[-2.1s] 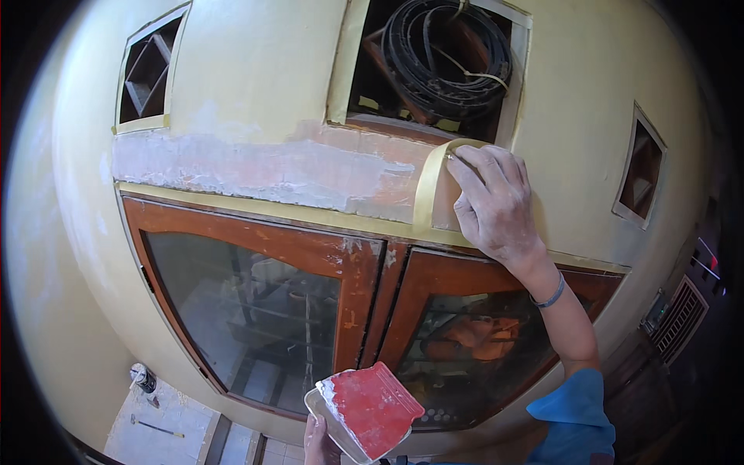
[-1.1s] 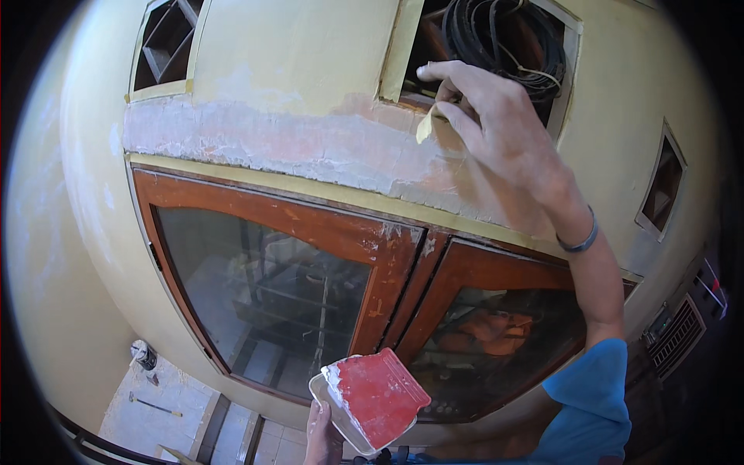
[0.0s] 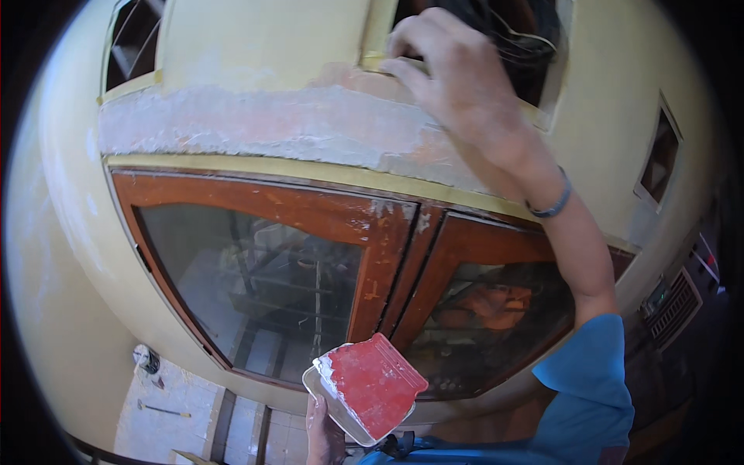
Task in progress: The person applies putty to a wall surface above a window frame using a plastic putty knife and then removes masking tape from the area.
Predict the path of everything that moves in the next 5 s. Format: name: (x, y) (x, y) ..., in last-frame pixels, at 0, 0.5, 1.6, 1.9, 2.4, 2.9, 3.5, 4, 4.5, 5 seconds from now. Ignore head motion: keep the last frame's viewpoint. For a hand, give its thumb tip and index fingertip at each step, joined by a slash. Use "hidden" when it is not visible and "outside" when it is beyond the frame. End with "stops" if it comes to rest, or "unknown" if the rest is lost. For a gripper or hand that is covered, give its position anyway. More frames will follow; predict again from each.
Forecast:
red plastic putty knife: (372, 385) (374, 386) (369, 385) (390, 397) (426, 391) (533, 318) (509, 184) (500, 211) (512, 185) (532, 210)
white plastic putty tray: (344, 408) (343, 406) (344, 409) (368, 419) (388, 411) (400, 387) (383, 401) (375, 396) stops
strip of yellow masking tape: (412, 70) (456, 85) stops
left hand: (320, 397)/(330, 380) (323, 395)/(335, 382) (317, 407)/(327, 387) (343, 409)/(344, 393) (369, 408)/(363, 394) (368, 388)/(372, 377) (346, 403)/(359, 390) (338, 398)/(355, 388) stops
right hand: (395, 63)/(405, 48) (337, 130)/(390, 81) (411, 352)/(425, 309) (429, 389)/(440, 362) (451, 378)/(441, 369) (559, 328)/(553, 295) (507, 226)/(495, 199) (497, 245)/(486, 219) (520, 218)/(510, 191) (534, 242)/(530, 215)

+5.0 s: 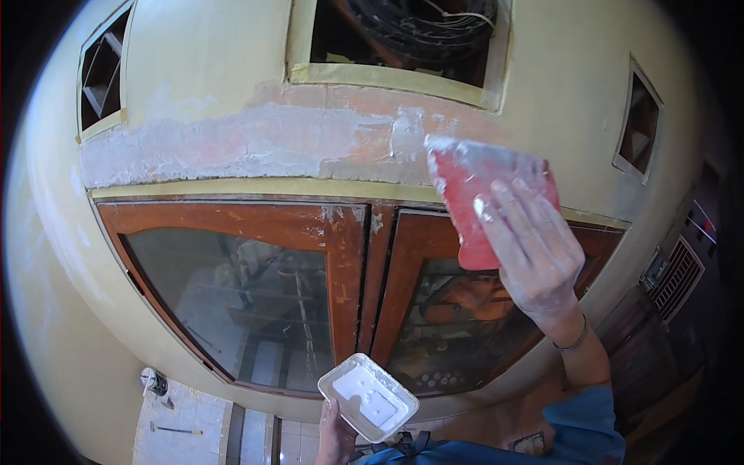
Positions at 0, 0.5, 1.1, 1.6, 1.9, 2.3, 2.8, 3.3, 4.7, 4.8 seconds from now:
red plastic putty knife: (491, 198) (492, 217) (463, 210) (419, 181) (351, 185) (458, 193) (461, 174) (457, 176) (438, 231) (457, 208)
white plastic putty tray: (369, 398) (370, 401) (375, 400) (341, 404) (314, 411) (334, 411) (351, 404) stops
left hand: (331, 399)/(347, 388) (332, 401)/(351, 391) (337, 401)/(356, 392) (306, 408)/(326, 398) (281, 419)/(296, 408) (295, 418)/(312, 408) (316, 408)/(334, 400) stops
right hand: (498, 232)/(488, 203) (494, 251)/(481, 223) (474, 243)/(466, 207) (404, 228)/(432, 174) (330, 225)/(350, 173) (467, 228)/(457, 187) (491, 205)/(466, 176) (483, 214)/(460, 180) (449, 261)/(432, 229) (467, 246)/(452, 214)

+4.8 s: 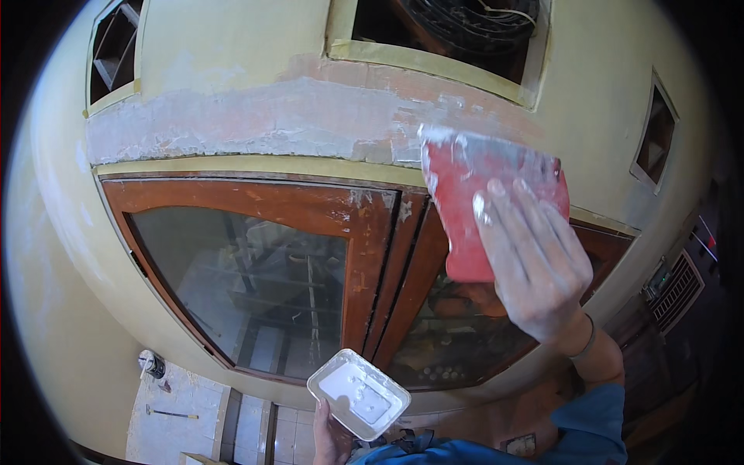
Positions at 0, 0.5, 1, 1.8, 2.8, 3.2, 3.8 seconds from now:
red plastic putty knife: (492, 200) (465, 330) (422, 371) (429, 355) (391, 362) (429, 397) (441, 360)
white plastic putty tray: (358, 394) (359, 397) (361, 402) (367, 406) (368, 443) (360, 443) (377, 436)
left hand: (323, 398)/(340, 391) (315, 394)/(328, 381) (316, 397)/(313, 379) (321, 403)/(315, 381) (325, 426)/(328, 411) (316, 428)/(317, 412) (343, 424)/(342, 404)
right hand: (499, 239)/(487, 205) (484, 353)/(478, 337) (432, 386)/(424, 374) (445, 368)/(438, 356) (394, 363)/(381, 357) (421, 381)/(415, 367) (442, 342)/(427, 314)

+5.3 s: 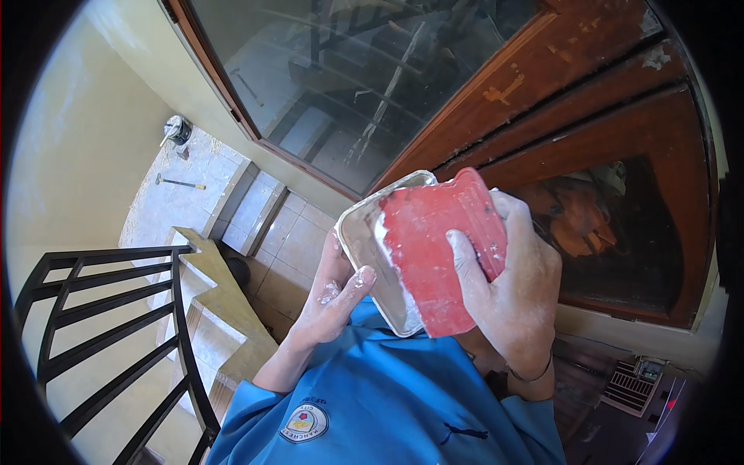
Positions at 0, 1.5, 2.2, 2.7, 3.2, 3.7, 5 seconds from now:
red plastic putty knife: (442, 250) (535, 273) hidden hidden hidden hidden hidden
white plastic putty tray: (381, 250) (398, 246) (364, 233) (361, 227) (382, 233) (403, 248) (376, 244)
left hand: (372, 271)/(359, 212) (352, 254)/(353, 209) (317, 235)/(332, 207) (313, 227)/(329, 200) (333, 229)/(350, 205) (356, 239)/(372, 213) (326, 241)/(343, 214)
right hand: (463, 234)/(493, 195) (568, 261)/(569, 231) unknown

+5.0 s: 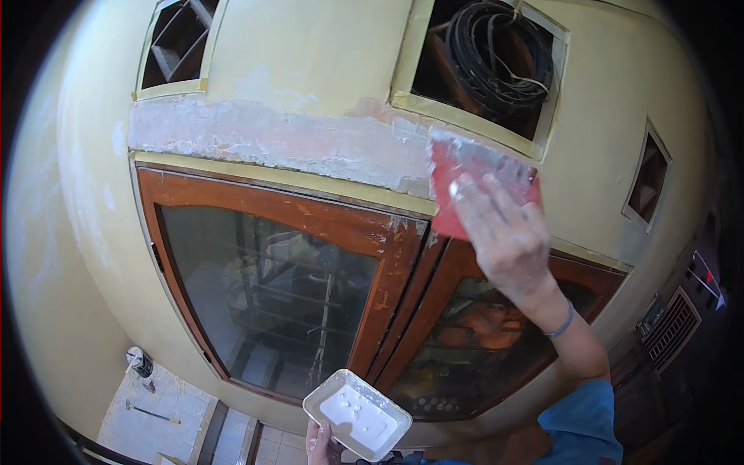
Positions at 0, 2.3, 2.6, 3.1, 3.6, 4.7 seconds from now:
red plastic putty knife: (479, 186) (435, 181) (429, 211) (440, 217) (512, 208) (539, 227)
white plastic putty tray: (357, 415) hidden hidden (368, 419) hidden (377, 414)
right hand: (479, 219)/(467, 192) (427, 217)/(417, 188) (417, 234)/(409, 205) (433, 246)/(424, 218) (504, 239)/(500, 212) (540, 258)/(535, 235)

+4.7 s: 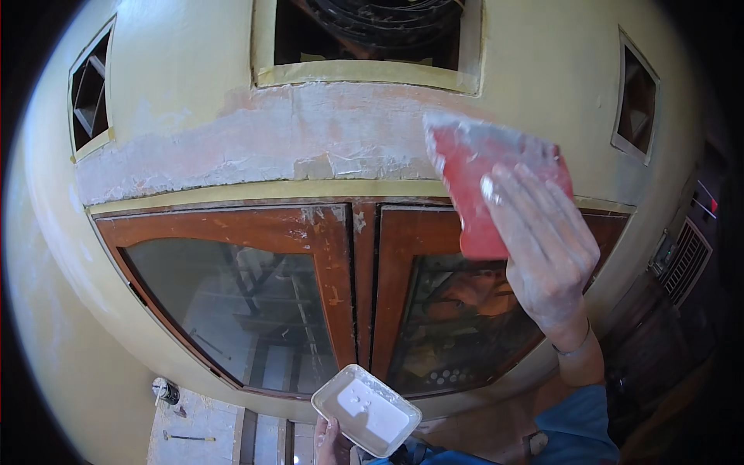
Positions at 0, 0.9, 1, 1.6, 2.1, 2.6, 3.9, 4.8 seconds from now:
red plastic putty knife: (495, 181) (487, 216) (486, 223) (465, 184) (451, 147) (447, 187) (419, 221) (383, 216)
white plastic putty tray: (366, 410) (378, 412) (377, 413) (383, 412) (373, 413) (369, 412) stops
right hand: (504, 224)/(490, 194) (491, 245)/(481, 219) (495, 249)/(485, 223) (468, 213)/(454, 182) (459, 192)/(439, 157) (444, 228)/(426, 197) (427, 247)/(409, 222) (388, 241)/(365, 209)

